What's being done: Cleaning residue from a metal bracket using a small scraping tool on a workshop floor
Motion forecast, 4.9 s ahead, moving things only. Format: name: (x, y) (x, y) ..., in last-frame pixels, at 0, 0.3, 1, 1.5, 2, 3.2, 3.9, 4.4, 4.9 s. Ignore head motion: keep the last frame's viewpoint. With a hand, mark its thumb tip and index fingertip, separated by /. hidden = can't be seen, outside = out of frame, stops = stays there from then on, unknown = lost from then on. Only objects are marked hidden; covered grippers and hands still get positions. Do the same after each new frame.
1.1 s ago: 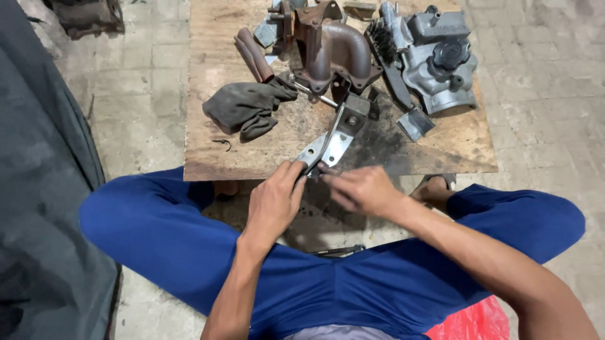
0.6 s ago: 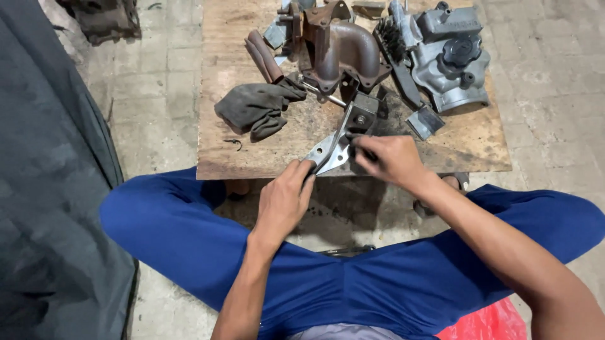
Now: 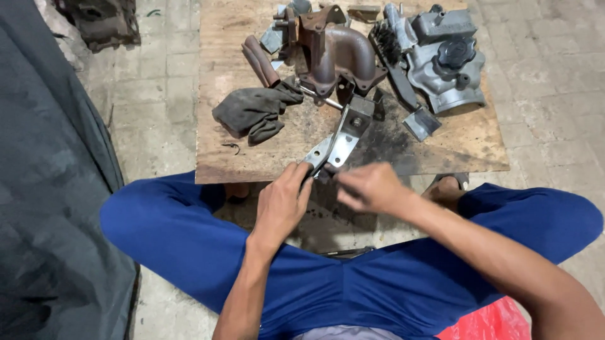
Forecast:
small dark abrasive scraping piece: (329, 171) (331, 172) (333, 164) (338, 162) (349, 143) (346, 150) (347, 151) (336, 164) (347, 144)
right hand: (340, 190)/(348, 187) (339, 190)/(349, 190) (340, 188)/(349, 185) (347, 172)/(358, 173) (354, 157)/(361, 156) (347, 169)/(343, 148) (344, 171)/(340, 150) (340, 182)/(334, 161) (357, 163)/(349, 141)

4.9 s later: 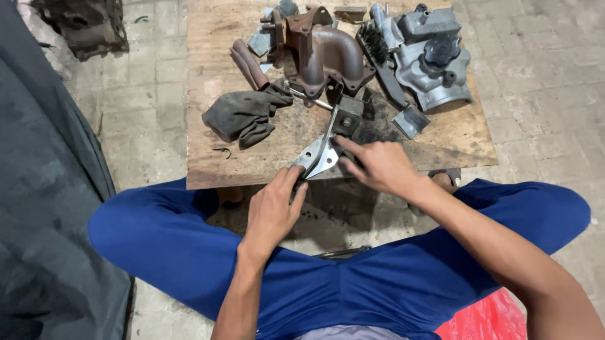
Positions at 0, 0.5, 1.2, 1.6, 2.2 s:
small dark abrasive scraping piece: (337, 143) (327, 158) (332, 155) (330, 161) (345, 142)
right hand: (347, 162)/(338, 140) (335, 185)/(327, 163) (330, 186)/(329, 158) (337, 183)/(331, 164) (363, 157)/(350, 143)

